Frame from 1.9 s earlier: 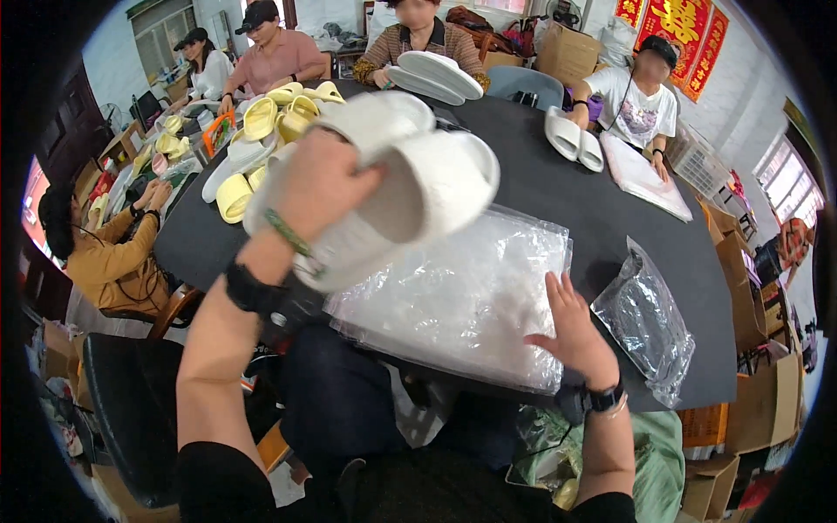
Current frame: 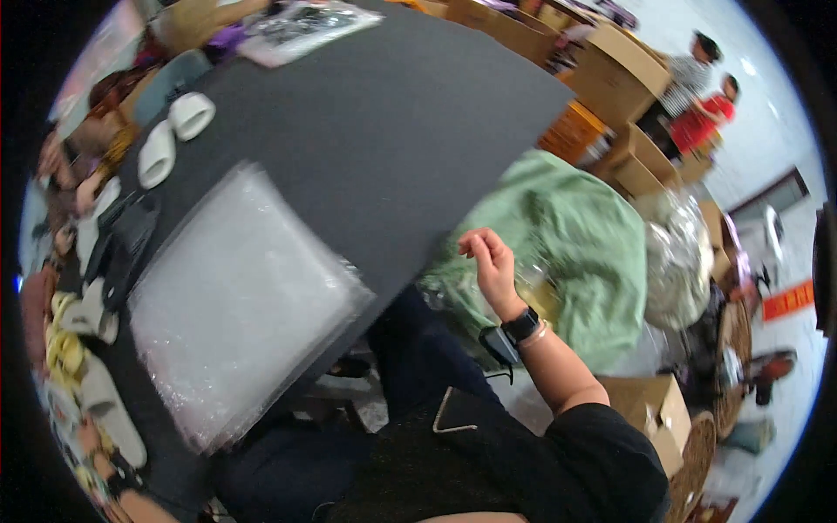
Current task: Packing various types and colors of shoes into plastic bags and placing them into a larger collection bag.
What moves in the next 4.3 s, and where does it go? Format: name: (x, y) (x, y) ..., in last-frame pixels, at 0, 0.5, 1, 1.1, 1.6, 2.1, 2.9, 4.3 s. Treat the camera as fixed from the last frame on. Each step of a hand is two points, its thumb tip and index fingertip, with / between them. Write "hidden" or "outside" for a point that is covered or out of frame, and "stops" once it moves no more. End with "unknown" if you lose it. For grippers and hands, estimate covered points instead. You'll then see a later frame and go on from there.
bagged light grey slippers: hidden (476, 301) (467, 312) (479, 310) (489, 313) (500, 297) (433, 35) (355, 61)
bagged yellow slippers: (536, 298) (532, 307) (552, 293) (552, 293) (552, 293) (552, 293) (552, 293) (559, 150)
right hand: (469, 242)/(462, 246) (513, 316)/(523, 307) (481, 327)/(476, 290) (479, 327)/(482, 292) (487, 319)/(483, 296) (505, 315)/(511, 279) (476, 22)/outside (619, 91)/(597, 83)

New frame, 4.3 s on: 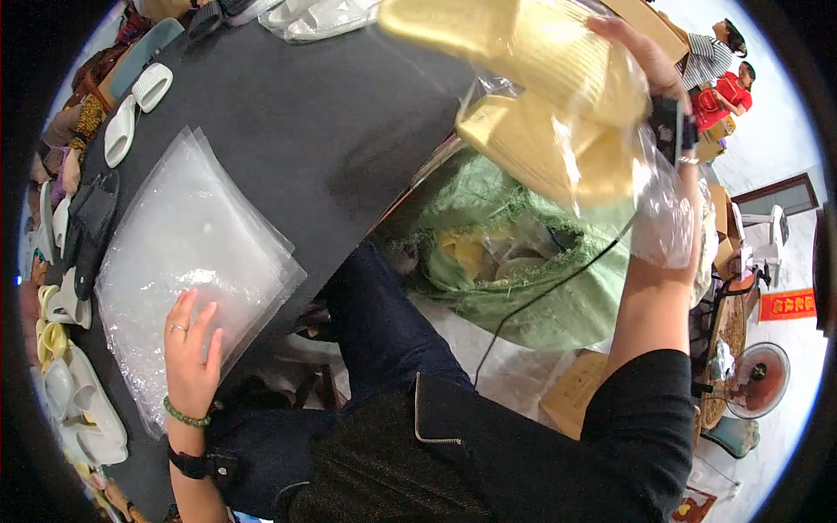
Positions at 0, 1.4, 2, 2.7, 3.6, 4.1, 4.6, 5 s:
bagged yellow slippers: (543, 98) (373, 40) stops
bagged white ribbed slippers: hidden hidden hidden (593, 209) (235, 89) stops
left hand: (208, 336)/(205, 307) (245, 324)/(230, 289) (247, 335)/(234, 294) (235, 325)/(224, 295) (210, 330)/(203, 298) (208, 331)/(200, 298) (191, 343)/(182, 310) unknown
right hand: (624, 33)/(596, 23) (331, 258)/(327, 250) (332, 277)/(325, 267) (636, 152)/(621, 129) (481, 221)/(477, 226) (574, 254)/(579, 246) (507, 255)/(521, 246) (531, 246)/(535, 244)

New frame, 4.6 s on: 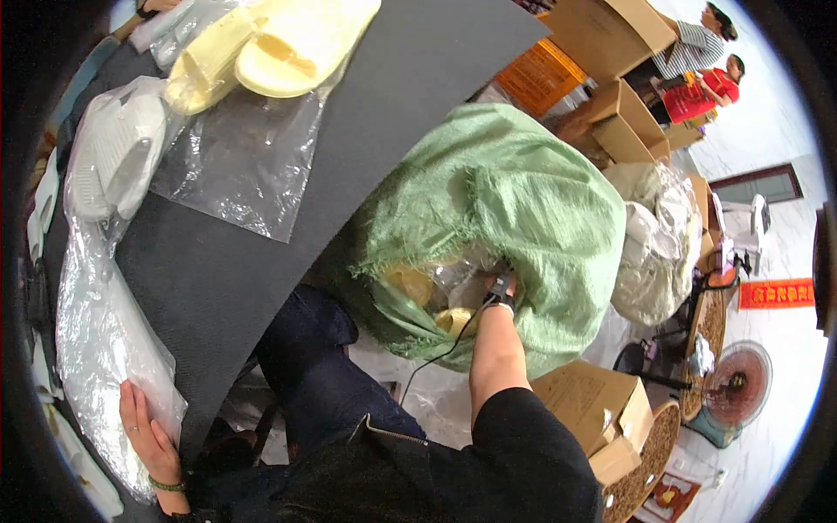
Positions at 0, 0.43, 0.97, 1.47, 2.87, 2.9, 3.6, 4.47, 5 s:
bagged white and dark slippers: hidden hidden (504, 291) (481, 325) (172, 46) stops
right hand: (481, 273)/(498, 260) (509, 261)/(514, 257) (526, 277)/(528, 273) (535, 314)/(522, 316) (436, 182)/(418, 181) (456, 215)/(440, 216) (520, 257)/(511, 254) (473, 269)/(482, 257) (471, 252)/(477, 242)

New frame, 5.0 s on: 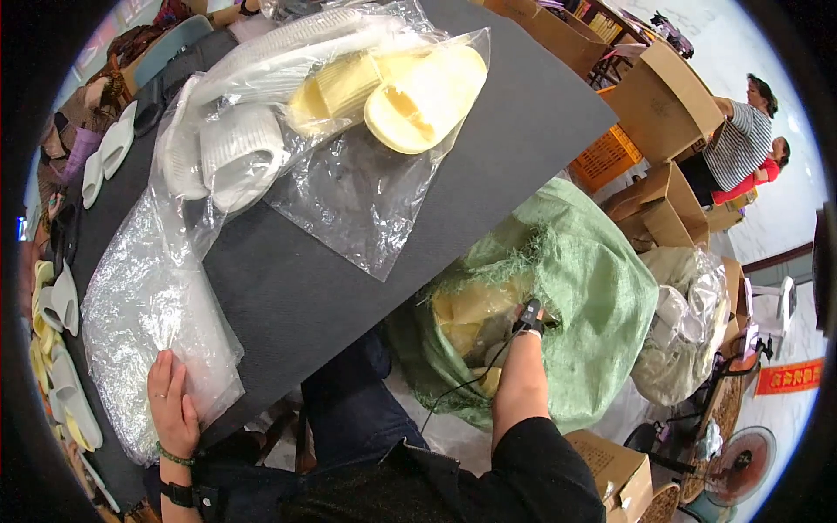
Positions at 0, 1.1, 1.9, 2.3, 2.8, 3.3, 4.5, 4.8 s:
bagged large yellow slippers: (481, 314) (553, 242) (317, 34) (313, 50) stops
bagged small yellow slippers: hidden (597, 387) (509, 57) (521, 54) (527, 137) (522, 149) outside outside
left hand: (180, 398)/(178, 366) (191, 385)/(188, 353) (196, 389)/(190, 361) stops
right hand: (500, 311)/(506, 302) (687, 383)/(693, 349) (463, 33)/(442, 26) (501, 88)/(501, 125) (526, 122)/(563, 60) (587, 117)/(577, 107) unknown

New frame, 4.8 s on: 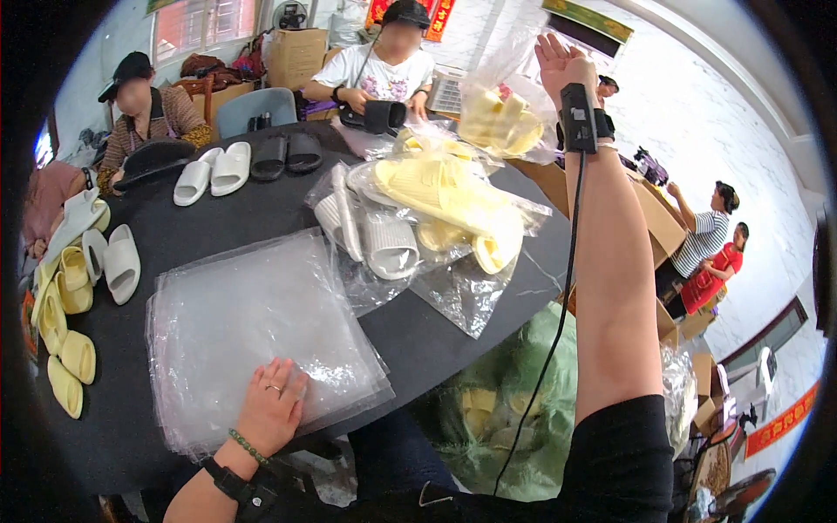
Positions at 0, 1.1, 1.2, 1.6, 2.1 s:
bagged small yellow slippers: (501, 118) (437, 151) stops
left hand: (297, 404)/(302, 378) (298, 408)/(302, 380) (297, 406)/(302, 378) (288, 400)/(295, 373) (277, 403)/(280, 377)
right hand: (573, 47)/(561, 36) (483, 144)/(466, 147) (498, 161)/(477, 161) (503, 358)/(495, 362) (510, 417)/(512, 415)

